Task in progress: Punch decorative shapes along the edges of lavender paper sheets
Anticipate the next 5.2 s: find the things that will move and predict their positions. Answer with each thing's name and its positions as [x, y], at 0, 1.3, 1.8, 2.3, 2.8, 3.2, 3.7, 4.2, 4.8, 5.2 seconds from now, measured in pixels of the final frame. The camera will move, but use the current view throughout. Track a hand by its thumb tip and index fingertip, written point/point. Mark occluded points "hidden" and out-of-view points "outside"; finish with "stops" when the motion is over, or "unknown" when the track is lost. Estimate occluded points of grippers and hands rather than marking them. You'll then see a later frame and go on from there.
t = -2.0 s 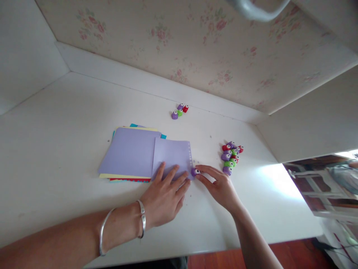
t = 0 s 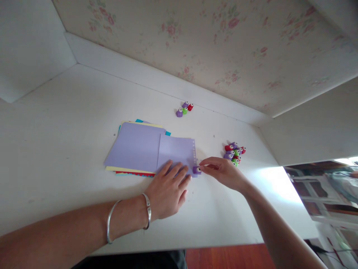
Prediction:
purple craft punch: [197, 170] [197, 169] [198, 170] [204, 172] [223, 171] [227, 174] [224, 171] [242, 177] [241, 171] [241, 171]
right hand: [201, 167]/[199, 168] [196, 169]/[200, 171] [202, 167]/[199, 161] [209, 174]/[201, 170] [227, 174]/[221, 167] [230, 178]/[224, 170] [226, 174]/[220, 167] [245, 181]/[239, 173] [244, 172]/[241, 164] [205, 132]/[195, 125]

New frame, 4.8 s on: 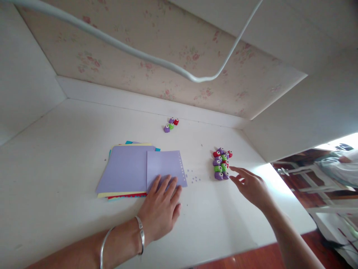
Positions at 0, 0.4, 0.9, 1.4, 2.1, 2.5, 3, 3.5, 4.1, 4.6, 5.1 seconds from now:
purple craft punch: [167, 129] [167, 129] [170, 132] [187, 149] [200, 185] [197, 178] [200, 180] [195, 186] [196, 182] [199, 185] [197, 185]
right hand: [231, 176]/[228, 168] [191, 144]/[181, 139] [175, 133]/[169, 132] [189, 152]/[189, 147] [207, 179]/[200, 179] [203, 172]/[197, 174] [204, 175]/[200, 180] [207, 177]/[199, 177] [197, 184]/[193, 180] [200, 184]/[197, 182] [199, 189]/[193, 181]

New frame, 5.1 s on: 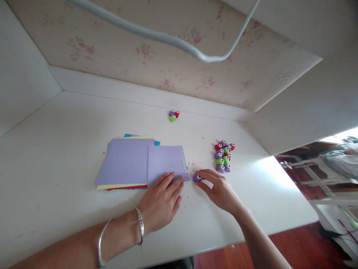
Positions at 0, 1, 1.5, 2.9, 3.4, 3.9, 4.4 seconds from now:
left hand: [182, 197]/[185, 184] [183, 198]/[186, 185] [183, 198]/[186, 185] [183, 198]/[185, 184] [183, 198]/[185, 184] [173, 184]/[175, 176] [157, 169]/[150, 147]

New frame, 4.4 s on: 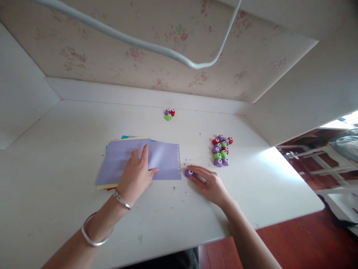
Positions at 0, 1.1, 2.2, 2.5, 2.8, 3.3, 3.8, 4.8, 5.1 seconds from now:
lavender paper sheet with punched edge: [164, 160] [165, 157] [167, 156] [166, 155] [166, 155] [166, 156] [167, 156] [171, 157] [171, 157]
left hand: [155, 167]/[147, 146] [158, 161]/[155, 157] [159, 160]/[155, 154] [159, 160]/[155, 154] [159, 160]/[155, 155] [159, 159]/[154, 154] [159, 160]/[155, 155] [163, 161]/[157, 153] [163, 162]/[158, 153]

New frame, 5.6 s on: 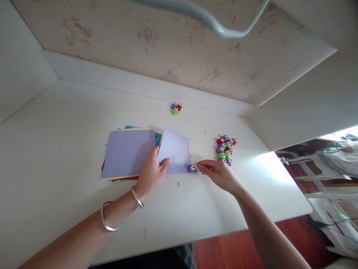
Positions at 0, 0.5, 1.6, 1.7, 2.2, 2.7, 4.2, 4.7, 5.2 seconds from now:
purple craft punch: [192, 168] [191, 168] [191, 169] [191, 168] [191, 168] [193, 168] [214, 171] [206, 171] [219, 171]
right hand: [199, 168]/[196, 168] [197, 167]/[194, 165] [191, 168]/[193, 169] [192, 168]/[193, 169] [192, 168]/[194, 169] [194, 174]/[190, 166] [216, 174]/[209, 168] [207, 174]/[203, 168] [220, 172]/[217, 169]

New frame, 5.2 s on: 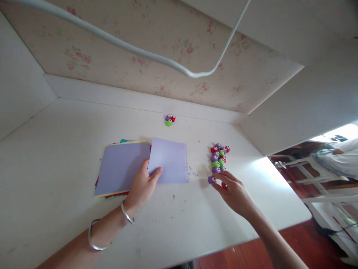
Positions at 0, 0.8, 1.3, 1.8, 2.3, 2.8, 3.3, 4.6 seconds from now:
lavender paper sheet with punched edge: [168, 161] [169, 162] [169, 164] [170, 162] [169, 162] [167, 159] [162, 153] [161, 153]
purple craft punch: [212, 180] [209, 153] stops
red craft punch: [173, 119] [173, 119] [173, 119] [178, 124] [183, 129] [197, 157] [189, 170] [185, 170]
right hand: [214, 182]/[211, 178] [211, 154]/[208, 150] [181, 123]/[179, 123] unknown

